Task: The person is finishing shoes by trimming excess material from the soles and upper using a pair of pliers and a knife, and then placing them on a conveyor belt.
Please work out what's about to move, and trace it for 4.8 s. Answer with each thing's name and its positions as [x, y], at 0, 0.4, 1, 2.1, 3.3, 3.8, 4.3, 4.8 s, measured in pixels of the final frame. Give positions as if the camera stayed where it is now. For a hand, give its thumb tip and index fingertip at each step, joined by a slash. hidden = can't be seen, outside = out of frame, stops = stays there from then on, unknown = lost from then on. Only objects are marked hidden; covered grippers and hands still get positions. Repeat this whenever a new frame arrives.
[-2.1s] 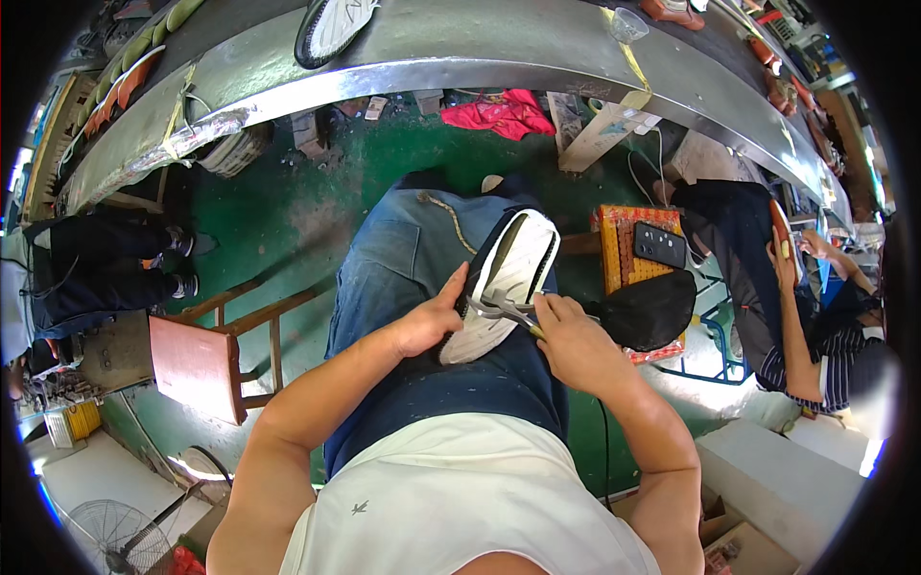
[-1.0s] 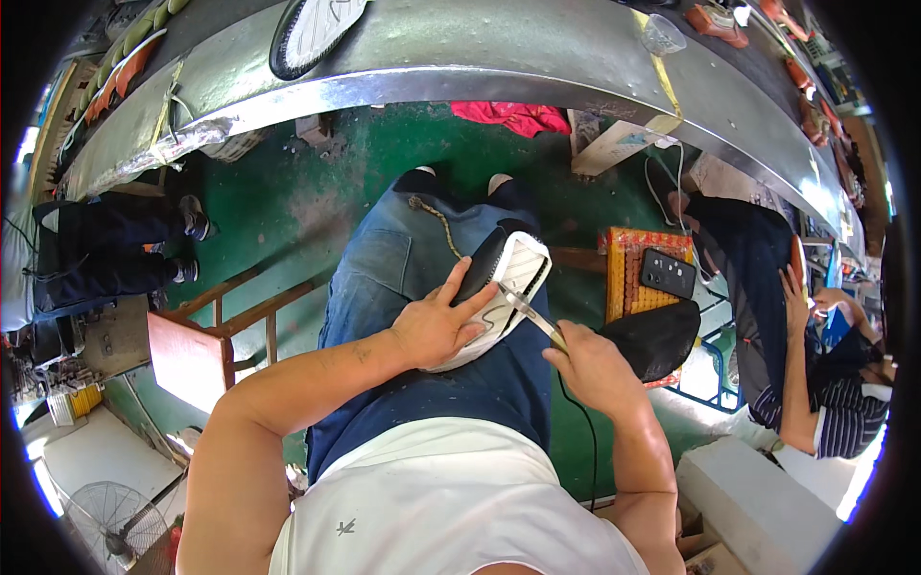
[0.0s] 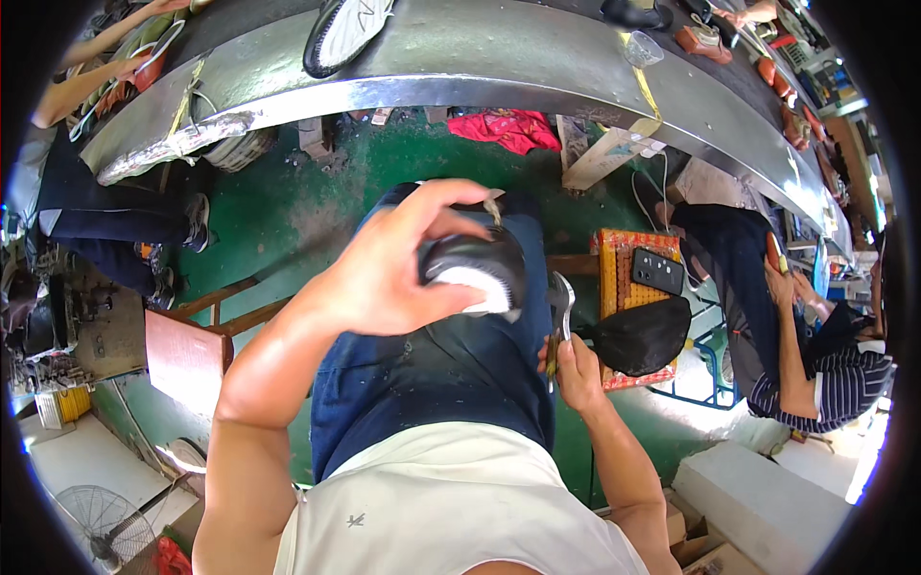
metal lasting pliers: [558, 319] [515, 330] [492, 318] [499, 315] [501, 273] [493, 355] [475, 361] [477, 370]
black shoe with white insole: [472, 266] [474, 298] [474, 298] [476, 292] [480, 300] stops
left hand: [468, 291]/[481, 196] [439, 317]/[433, 318] [451, 292]/[455, 270] [471, 302]/[464, 251] [476, 310]/[452, 263] [482, 307]/[474, 268] [479, 306]/[469, 268] [481, 307]/[469, 263]
right hand: [558, 344]/[546, 348] [528, 368]/[522, 346] [499, 348]/[510, 340] [488, 320]/[489, 335] [513, 295]/[522, 315] [512, 381]/[525, 354] [489, 388]/[505, 371] [490, 393]/[506, 379]

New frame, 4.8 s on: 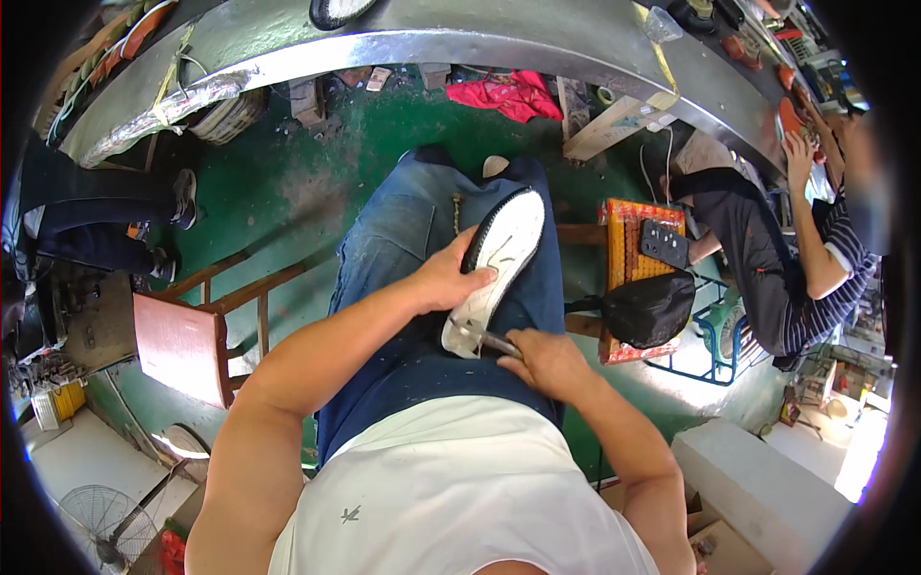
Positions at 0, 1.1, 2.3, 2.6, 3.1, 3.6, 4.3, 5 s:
metal lasting pliers: [489, 341] [539, 242] [539, 241] [563, 267] [555, 270] [482, 268] [479, 256] [495, 265]
black shoe with white insole: [492, 270] outside outside stops
black shoe with white insole: hidden outside outside [478, 264] [465, 250] [420, 267] [414, 254] [448, 266]
left hand: [493, 275]/[478, 228] outside [492, 28]/[497, 27] [447, 314]/[423, 254] [488, 200]/[485, 149] [419, 215]/[421, 170] [407, 205]/[415, 172] [411, 288]/[412, 236]
right hand: [503, 365]/[518, 350] [545, 256]/[527, 269] [549, 252]/[525, 267] [570, 269]/[543, 282] [543, 309]/[541, 289] [482, 306]/[471, 298] [489, 302]/[492, 292] [470, 285]/[484, 273]

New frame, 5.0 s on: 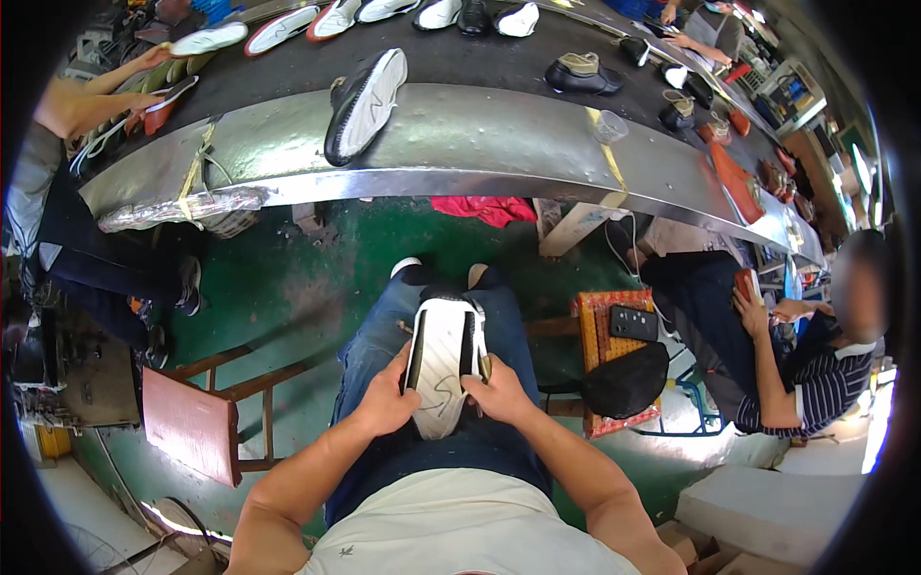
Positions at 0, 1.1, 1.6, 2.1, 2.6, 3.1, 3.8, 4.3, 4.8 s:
metal lasting pliers: [484, 362] [501, 361] [517, 331] [505, 359] [550, 369] [504, 379] [507, 370] [520, 341] [513, 356]
black shoe with white insole: [445, 365] [483, 359] [484, 355] [486, 361] [490, 336] [478, 368] stops
left hand: [413, 384]/[413, 341] [454, 350]/[455, 336] [475, 372]/[484, 337] [462, 401]/[448, 347] [511, 313]/[497, 258] [454, 363]/[449, 345] [479, 371]/[471, 325] [486, 369]/[497, 333] [471, 407]/[456, 351]
right hand: [463, 381]/[474, 370] [517, 391]/[522, 372] [519, 353]/[526, 349] [513, 377]/[519, 379] [544, 395]/[542, 392] [520, 405]/[525, 384] [512, 392]/[513, 386] [525, 347]/[525, 365] [521, 376]/[527, 384]

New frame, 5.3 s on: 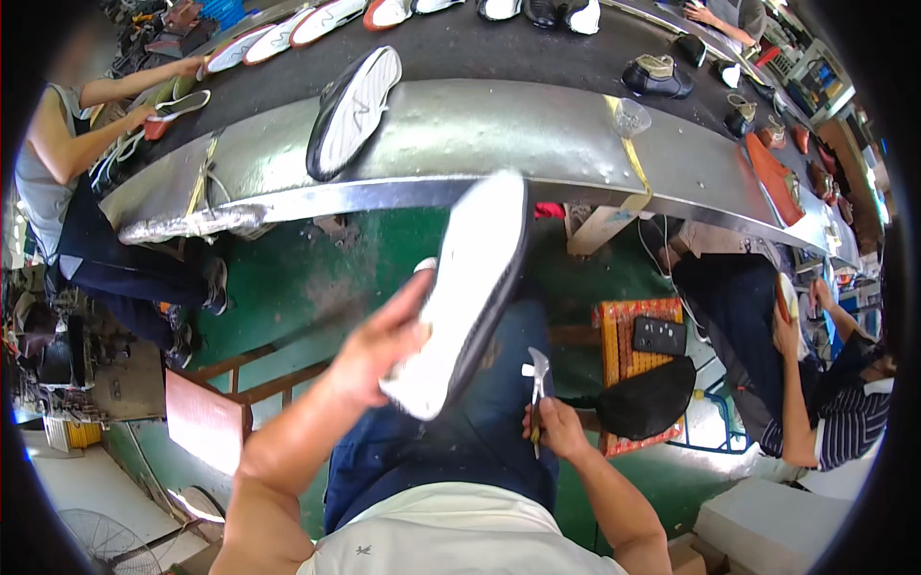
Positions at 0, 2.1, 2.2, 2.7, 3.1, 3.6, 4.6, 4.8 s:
metal lasting pliers: [537, 392] [476, 363] [477, 368] [470, 338] [498, 345] [551, 389] [511, 365] [522, 357]
black shoe with white insole: [460, 295] [499, 48] stops
black shoe with white insole: [353, 112] [437, 377] [436, 373] [442, 373] [456, 372] [501, 371] [488, 363] [481, 361]
left hand: [435, 322]/[437, 272] [429, 340]/[430, 303] [426, 343]/[431, 305] [430, 337]/[433, 303] [425, 381]/[423, 334] [473, 411]/[466, 351] [466, 363]/[465, 333] [470, 367]/[473, 330]
right hand: [546, 399]/[528, 413] [480, 388]/[485, 370] [483, 390]/[487, 373] [478, 376]/[487, 365] [474, 380]/[493, 367] [550, 421]/[555, 401] [514, 389]/[523, 372] [525, 379]/[533, 374]

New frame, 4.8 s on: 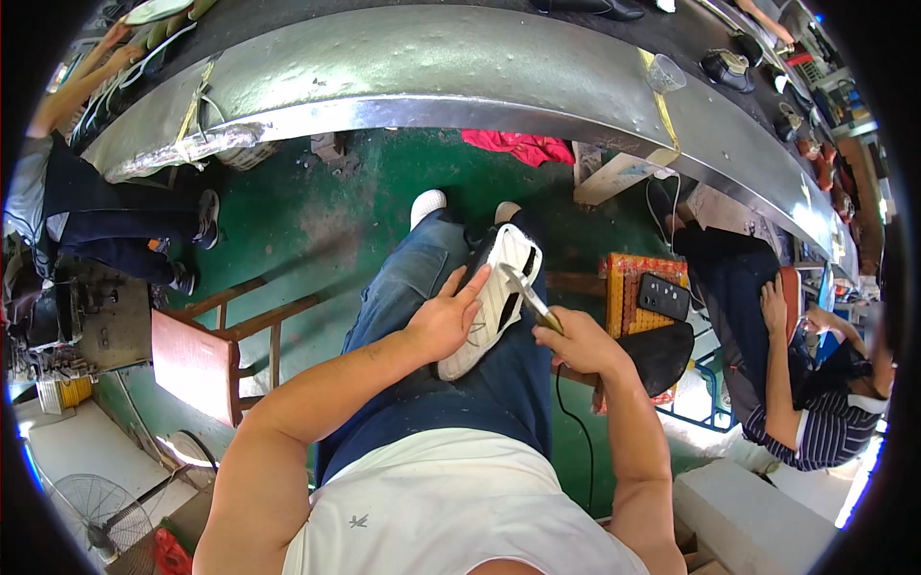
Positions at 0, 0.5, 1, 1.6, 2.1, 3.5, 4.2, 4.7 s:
metal lasting pliers: [532, 300] [519, 273] [571, 333] [532, 353] [516, 340] [538, 313] [547, 322] [572, 273]
black shoe with white insole: [488, 300] [491, 296] [495, 296] [495, 322] [492, 314] [497, 323] [560, 47] outside
left hand: [476, 305]/[483, 266] [470, 319]/[452, 275] [469, 324]/[487, 216] [470, 308]/[474, 294] [485, 315]/[466, 276] [481, 366]/[468, 308] [541, 53]/[523, 17] outside
right hand: [534, 323]/[541, 320] [520, 306]/[531, 306] [573, 346]/[555, 348] [545, 384]/[546, 350] [521, 368]/[527, 361] [543, 340]/[551, 356] [557, 331]/[538, 343] [583, 278]/[560, 296]

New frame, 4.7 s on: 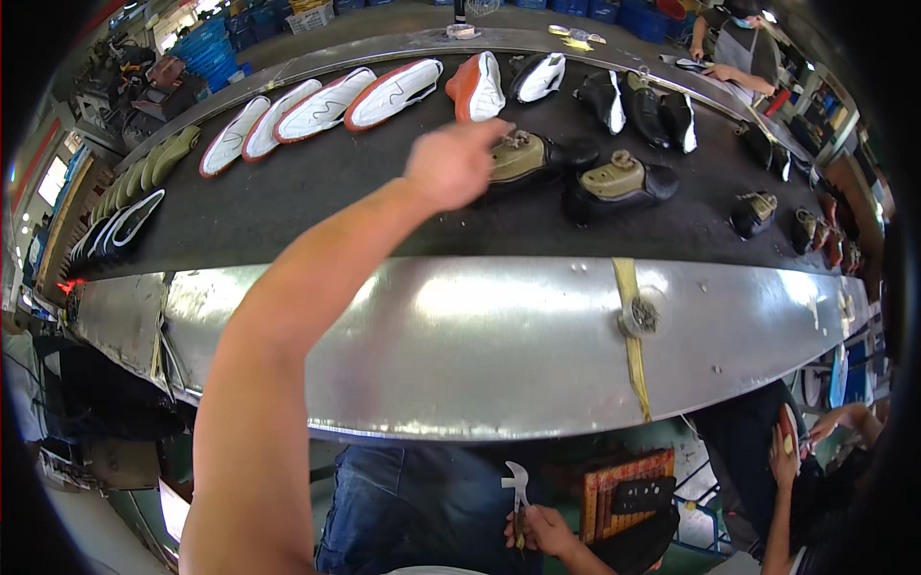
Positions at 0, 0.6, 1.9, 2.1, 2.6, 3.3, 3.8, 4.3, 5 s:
metal lasting pliers: [518, 499] [515, 507] [472, 533] [474, 542] outside [411, 554] [401, 540] [478, 506] [511, 537]
orange shoe with white insole: [476, 88] [465, 85] [255, 351] [275, 458] outside [377, 564] [385, 555] [415, 554] [438, 559]
orange shoe with white insole: [393, 93] [404, 80] [191, 345] stops
left hand: [471, 149]/[488, 124] [480, 98]/[443, 105] [277, 316]/[268, 281] [266, 429]/[270, 368] [377, 567]/[368, 523] [369, 538]/[373, 507] [374, 530]/[376, 494] [379, 560]/[374, 529] [404, 542]/[405, 541]
right hand: [527, 507]/[507, 519] [525, 482]/[507, 504] [480, 542]/[465, 549] [469, 559]/[466, 554] outside outside/[425, 567] [405, 568]/[420, 551] [452, 526]/[450, 516] [481, 553]/[477, 538]

